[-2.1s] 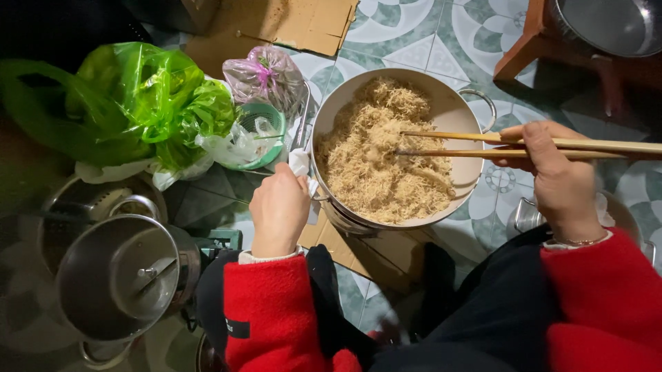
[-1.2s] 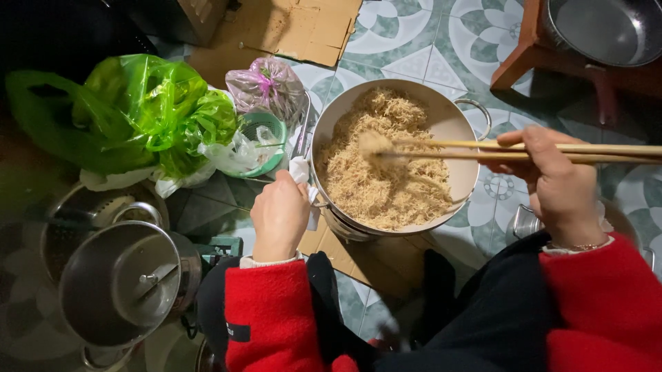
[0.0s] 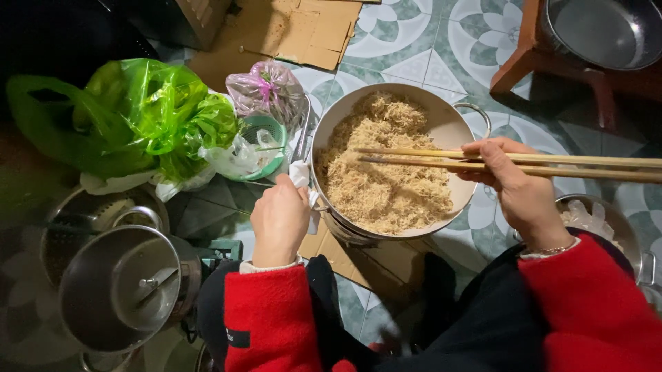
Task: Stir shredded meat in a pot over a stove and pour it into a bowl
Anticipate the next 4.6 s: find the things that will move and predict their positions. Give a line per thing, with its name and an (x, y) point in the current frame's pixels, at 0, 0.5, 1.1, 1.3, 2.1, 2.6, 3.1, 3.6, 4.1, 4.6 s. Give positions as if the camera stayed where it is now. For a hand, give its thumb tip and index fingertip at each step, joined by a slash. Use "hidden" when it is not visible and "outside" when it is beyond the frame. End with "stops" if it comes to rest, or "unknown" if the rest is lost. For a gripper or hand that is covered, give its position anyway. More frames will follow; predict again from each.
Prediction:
pair of long wooden chopsticks: (512, 164) (526, 160) (522, 167) (523, 171) (523, 175) (516, 178) (504, 182) (509, 183) (520, 179) (531, 174)
right hand: (485, 142)/(467, 150) (496, 136)/(478, 144) (476, 145)/(462, 152) (475, 148)/(463, 153) (471, 154)/(458, 155) (464, 159)/(453, 158) (459, 165)/(450, 162) (462, 169)/(453, 169) (494, 171)/(481, 172) (490, 163)/(480, 161)

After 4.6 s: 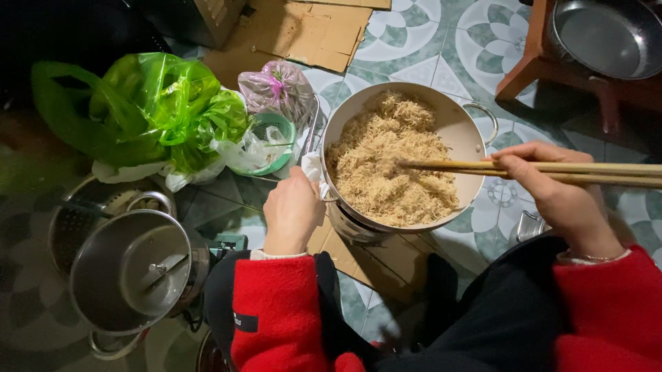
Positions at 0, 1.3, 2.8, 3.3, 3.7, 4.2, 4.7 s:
pair of long wooden chopsticks: (538, 170) (532, 181) (505, 181) (495, 179) (497, 178) (494, 185) (516, 160)
right hand: (498, 160)/(488, 158) (490, 180)/(471, 173) (463, 175)/(450, 176) (460, 170)/(451, 174) (465, 170)/(455, 170) (456, 179)/(445, 179) (504, 152)/(494, 149)

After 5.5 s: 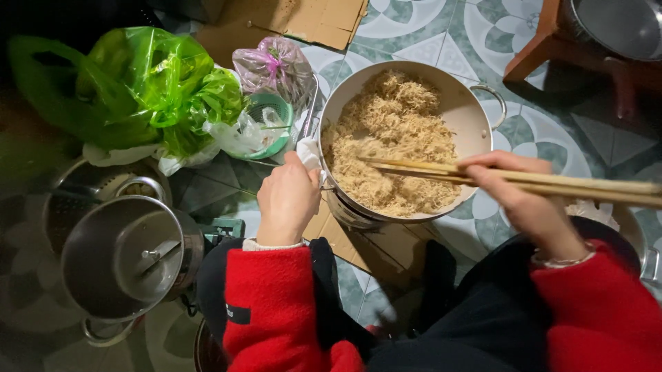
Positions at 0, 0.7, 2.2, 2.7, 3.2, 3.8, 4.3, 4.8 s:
pair of long wooden chopsticks: (514, 180) (521, 176) (500, 162) (505, 162) (502, 167) (526, 154) (538, 182) (559, 160)
right hand: (474, 169)/(462, 165) (479, 165)/(467, 162) (480, 153)/(470, 151) (479, 149)/(471, 143) (475, 159)/(465, 155) (496, 143)/(487, 136) (503, 180)/(485, 175) (532, 150)/(513, 142)

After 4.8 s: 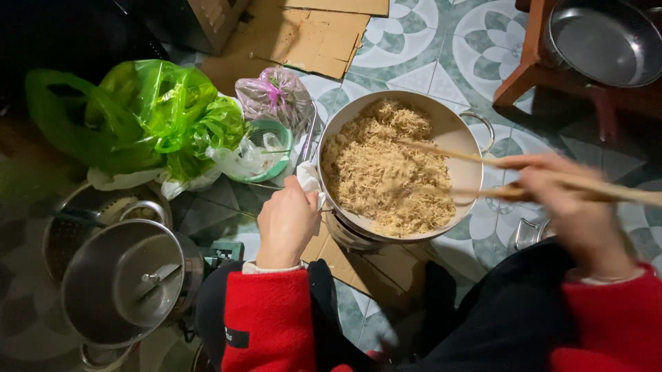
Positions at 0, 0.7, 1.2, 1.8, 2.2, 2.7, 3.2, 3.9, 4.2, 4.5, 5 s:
pair of long wooden chopsticks: (543, 184) (529, 200) (552, 162) (548, 223) (548, 203) (556, 181) (552, 179) (566, 172) (547, 193) (564, 160) (552, 201)
right hand: (517, 175)/(499, 168) (498, 181)/(482, 194) (595, 146)/(567, 159) (514, 192)/(492, 194) (540, 177)/(514, 192) (575, 155)/(544, 167) (553, 155)/(522, 162) (538, 165)/(519, 173) (518, 174)/(499, 177) (567, 146)/(546, 150) (509, 194)/(490, 189)

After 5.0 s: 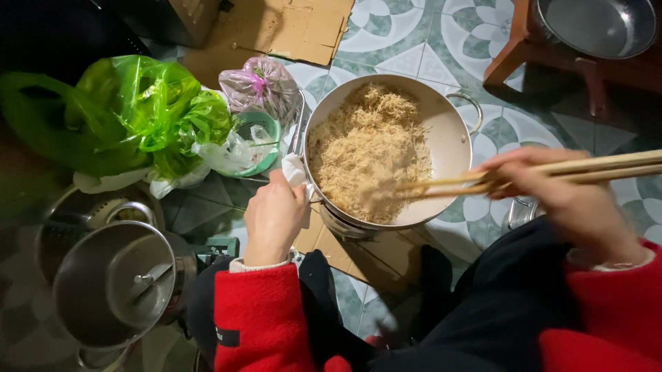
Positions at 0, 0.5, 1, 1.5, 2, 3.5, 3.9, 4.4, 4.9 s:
pair of long wooden chopsticks: (538, 178) (550, 159) (545, 163) (547, 157) (550, 173) (555, 130) (505, 164) (525, 137) (530, 134)
pile of shredded meat: (369, 155) (372, 154) (373, 154) (376, 156) (375, 153) (381, 161) (379, 170) stops
right hand: (495, 173)/(476, 170) (537, 144)/(516, 141) (497, 142)/(476, 149) (540, 135)/(521, 149) (509, 155)/(492, 162) (508, 121)/(491, 120) (449, 140)/(431, 145) (543, 113)/(517, 126) (558, 112)/(530, 120)

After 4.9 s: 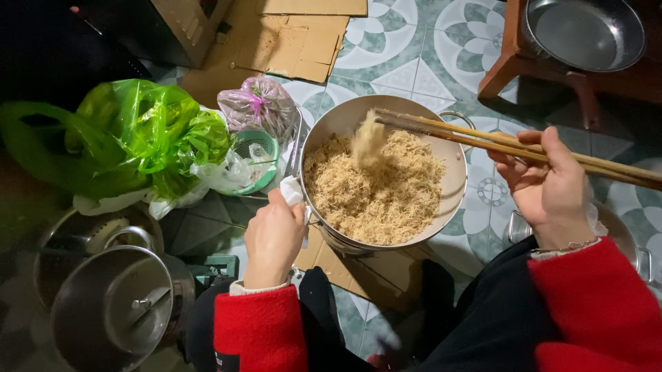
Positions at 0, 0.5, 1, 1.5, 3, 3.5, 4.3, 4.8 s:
pair of long wooden chopsticks: (522, 151) (496, 174) (514, 150) (513, 203) (511, 177) (506, 179) (504, 181) (500, 182)
right hand: (549, 129)/(522, 137) (443, 148)/(429, 152) (517, 126)/(490, 141) (437, 188)/(427, 192) (477, 157)/(458, 168) (470, 160)/(452, 169) (467, 163)/(450, 171) (462, 166)/(447, 173)

